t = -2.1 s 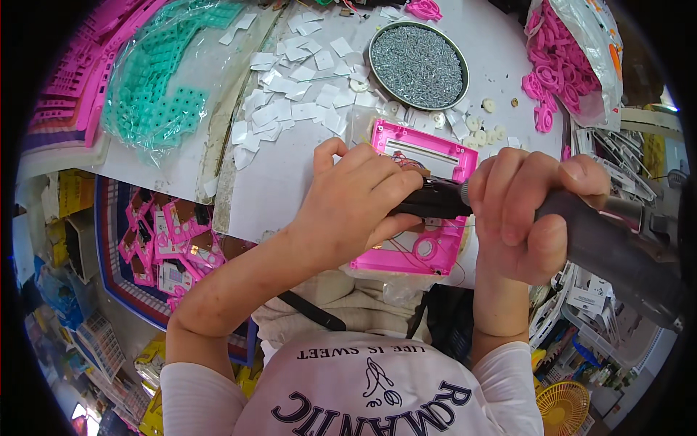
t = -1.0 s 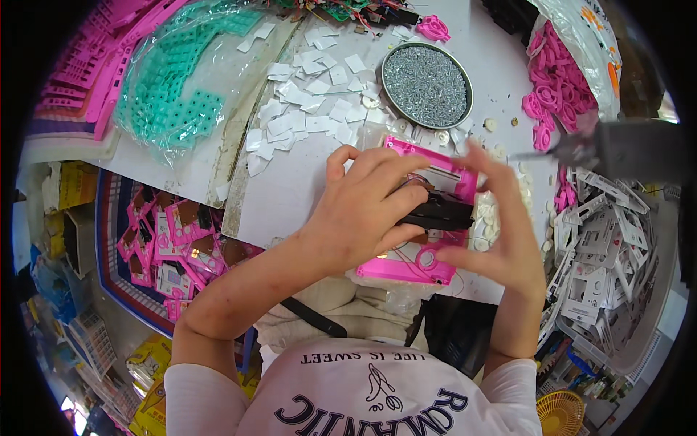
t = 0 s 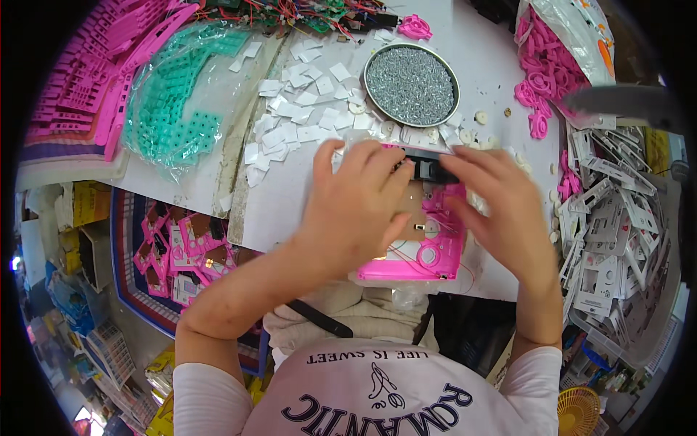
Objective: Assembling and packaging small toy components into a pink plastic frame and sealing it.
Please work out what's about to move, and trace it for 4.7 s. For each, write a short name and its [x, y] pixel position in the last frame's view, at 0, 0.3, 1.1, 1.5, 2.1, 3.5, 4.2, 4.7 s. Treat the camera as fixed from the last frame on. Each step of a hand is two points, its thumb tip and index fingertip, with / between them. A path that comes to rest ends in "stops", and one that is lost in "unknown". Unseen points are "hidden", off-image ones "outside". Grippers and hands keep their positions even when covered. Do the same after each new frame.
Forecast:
grey electric screwdriver: [626, 104] [648, 141] [636, 214] [631, 224] [583, 153] [633, 209] [625, 139] hidden
black plastic roller module: [423, 167] [466, 169] [466, 169] [466, 169] [447, 169] [413, 155] [428, 163] [426, 164]
left hand: [398, 203]/[402, 167] [411, 104]/[408, 93] [449, 166]/[449, 161] [446, 198]/[445, 194] [434, 187]/[428, 168] [417, 212]/[416, 211] [417, 174]/[429, 137] [408, 177]/[427, 144]
right hand: [471, 187]/[479, 147] [634, 130]/[621, 75] [611, 207]/[623, 121] [606, 226]/[605, 182] [496, 129]/[516, 127] [613, 210]/[612, 175] [602, 161]/[626, 139] [425, 245]/[433, 205]

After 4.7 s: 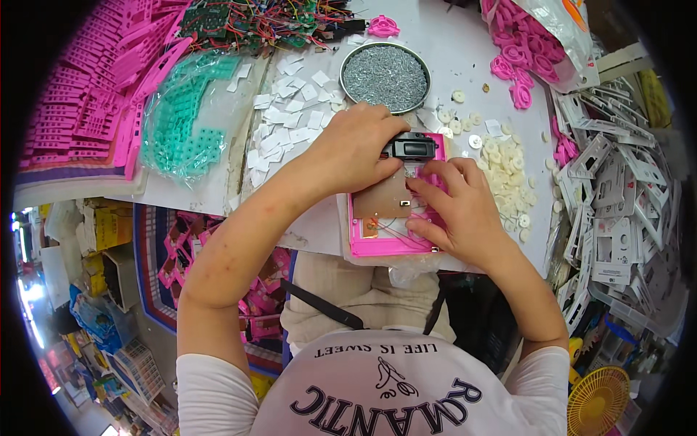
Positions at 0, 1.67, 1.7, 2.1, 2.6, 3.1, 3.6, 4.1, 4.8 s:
round pink knob: [521, 96] [521, 96] [521, 96] [521, 96] [521, 96] [521, 96] [523, 91] [411, 233] [418, 206]
left hand: [392, 161]/[405, 129] [218, 236]/[183, 225] [235, 234]/[205, 215] [298, 300]/[303, 303] [336, 269]/[337, 272] [310, 254]/[318, 259] [242, 233]/[245, 227] [414, 262]/[416, 255] [401, 254]/[405, 219]
right hand: [416, 222]/[417, 183] [543, 142]/[545, 137] [538, 118]/[542, 116] [489, 290]/[487, 301] [463, 289]/[460, 293] [445, 285]/[441, 285] [519, 96]/[534, 82] [420, 228]/[420, 201] [423, 194]/[431, 191]

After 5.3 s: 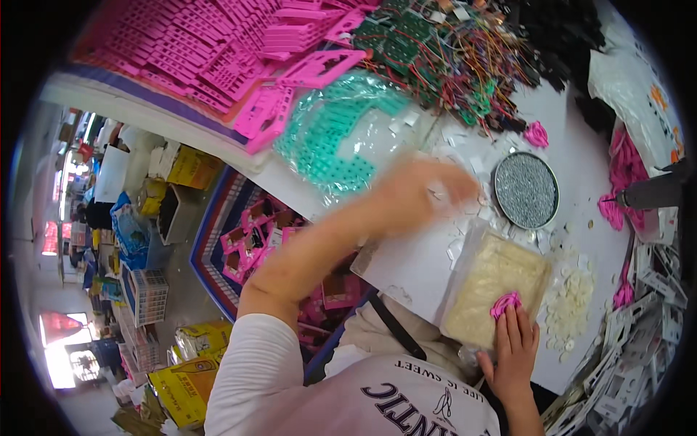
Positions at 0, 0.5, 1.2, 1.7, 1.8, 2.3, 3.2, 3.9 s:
pink toy frame with keypad holes: [321, 68] [321, 68] [321, 68] [321, 72] [325, 76] [462, 192] [467, 256] [559, 316]
white printed faceplate: hidden hidden hidden hidden hidden hidden [645, 323] [516, 298]
left hand: [450, 198]/[460, 183] [353, 126]/[340, 123] [352, 146]/[355, 135] [315, 56]/[295, 58] [311, 65]/[288, 62] [411, 156]/[431, 108] [446, 268]/[446, 221] [477, 283]/[489, 276]
right hand: [480, 358]/[503, 319] [480, 358]/[502, 319] [481, 355]/[500, 315] [482, 356]/[500, 319] [482, 357]/[500, 319] [506, 352]/[532, 307] [644, 330]/[640, 337] [534, 339]/[545, 301]

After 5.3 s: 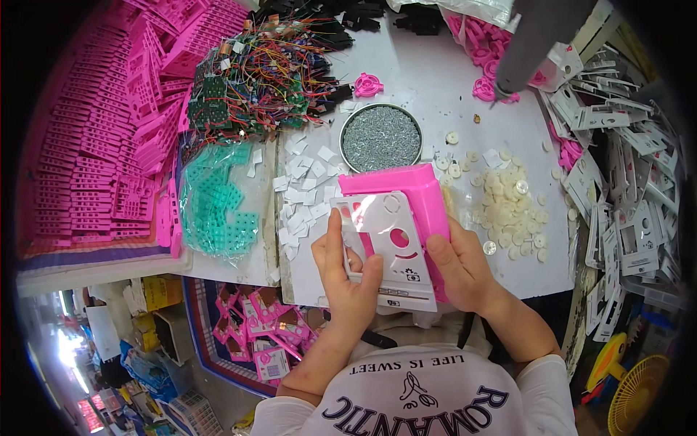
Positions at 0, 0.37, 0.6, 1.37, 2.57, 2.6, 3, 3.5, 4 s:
pink toy frame with keypad holes: [423, 223] [423, 226] [422, 225] [412, 218] [391, 221] [391, 219] [387, 224] [383, 232] [402, 246]
white printed faceplate: [386, 251] [388, 247] [385, 242] [363, 238] [369, 253] [369, 248] [362, 241] [361, 253] [389, 293]
left hand: [376, 258]/[330, 213] [381, 250]/[335, 208] [375, 241]/[325, 197] [305, 213]/[311, 196] [342, 245]/[307, 200] [361, 246]/[302, 191] [408, 265]/[301, 175] [416, 290]/[298, 182] [396, 281]/[383, 263]
right hand: [432, 235]/[409, 220] [431, 235]/[403, 219] [430, 228]/[402, 213] [415, 299]/[402, 251] [405, 276]/[416, 242] [403, 275]/[416, 244] [407, 289]/[412, 266] [409, 296]/[417, 271] [403, 288]/[411, 272]

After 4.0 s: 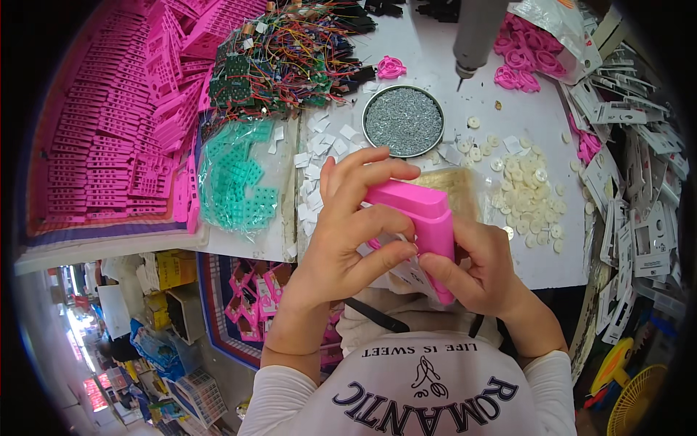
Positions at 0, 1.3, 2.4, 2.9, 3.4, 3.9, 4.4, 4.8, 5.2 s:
white printed faceplate: [407, 267] [415, 223] [421, 193] [421, 196] [426, 194] [424, 197] [426, 196] [418, 194] [418, 194]
left hand: [415, 254]/[403, 235] [329, 151]/[366, 155] [371, 244]/[398, 225] [377, 233]/[396, 219] [385, 222]/[402, 208] [420, 264]/[436, 242] [422, 267]/[436, 247] [448, 251]/[447, 249] [447, 249]/[447, 243]
right hand: [421, 263]/[430, 248] [449, 264]/[450, 198] [465, 247]/[458, 198] [467, 254]/[459, 205] [469, 254]/[464, 205] [460, 260]/[461, 211] [504, 164]/[500, 155] [467, 239]/[463, 225] [461, 238]/[461, 227]

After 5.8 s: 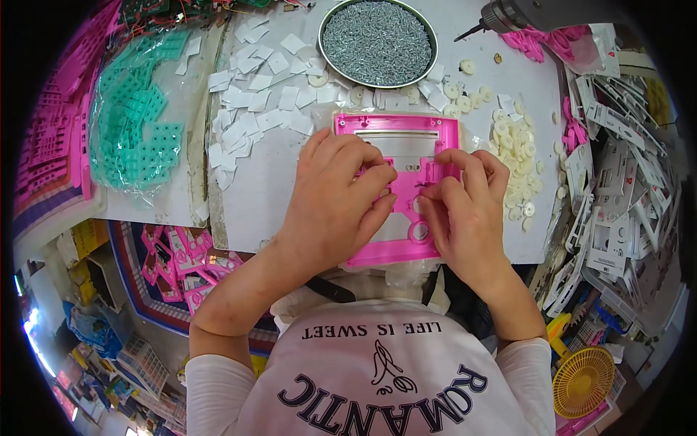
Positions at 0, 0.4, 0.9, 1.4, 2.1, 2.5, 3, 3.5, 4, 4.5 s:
grey electric screwdriver: [550, 11] [550, 11] [550, 11] [550, 11] [626, 274] [612, 283] [550, 279] [657, 174] [647, 98] [647, 98]
teal rubber keypad: hidden hidden hidden hidden hidden hidden hidden hidden [113, 124] [149, 106]
left hand: [381, 198]/[389, 177] [387, 155]/[391, 137] [396, 37]/[386, 30] [401, 44]/[377, 44] [425, 214]/[435, 208] [424, 218]/[432, 205] [407, 218]/[407, 209] [179, 112]/[172, 106] [185, 154]/[168, 160] [159, 129]/[144, 120]
right hand: [431, 199]/[437, 191] [433, 198]/[439, 187] [432, 201]/[436, 192] [440, 195]/[447, 185] [565, 289]/[604, 128] [526, 295]/[563, 198] [433, 250]/[454, 203] [622, 154]/[611, 80] [598, 229]/[649, 207] [478, 212]/[482, 205]

